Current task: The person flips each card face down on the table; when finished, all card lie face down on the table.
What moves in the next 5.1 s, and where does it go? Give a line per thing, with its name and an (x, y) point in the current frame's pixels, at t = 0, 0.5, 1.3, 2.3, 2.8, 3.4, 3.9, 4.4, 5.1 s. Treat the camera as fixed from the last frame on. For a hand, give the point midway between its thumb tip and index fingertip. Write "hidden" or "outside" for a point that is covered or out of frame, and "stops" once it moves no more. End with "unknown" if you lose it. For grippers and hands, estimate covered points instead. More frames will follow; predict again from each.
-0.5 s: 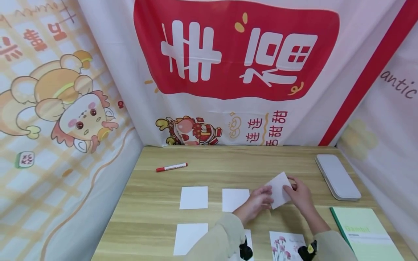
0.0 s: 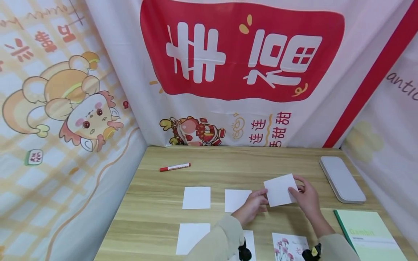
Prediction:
square card with white back: (281, 191) (283, 198) (280, 203) stops
square card with pink flower print and white back: (291, 248) (291, 248) (291, 248) (292, 249) (291, 249) (290, 246) (288, 239) (289, 236) (292, 230)
left hand: (264, 196) (264, 199) (264, 199) (274, 235) (276, 239) (275, 232) (275, 222) (282, 226) (276, 232)
right hand: (289, 182) (293, 192) (290, 199) (299, 239) (295, 241) (291, 233) (287, 225) (282, 224) (297, 218)

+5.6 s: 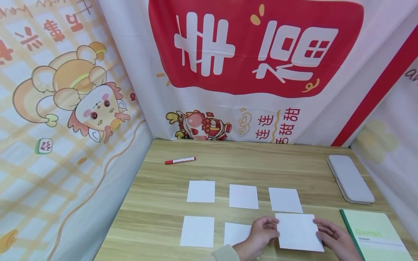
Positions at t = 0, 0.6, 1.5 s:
square card with pink flower print and white back: (298, 232) (296, 240) (295, 241)
left hand: (276, 228) (277, 236) (279, 239)
right hand: (311, 225) (307, 236) (305, 239)

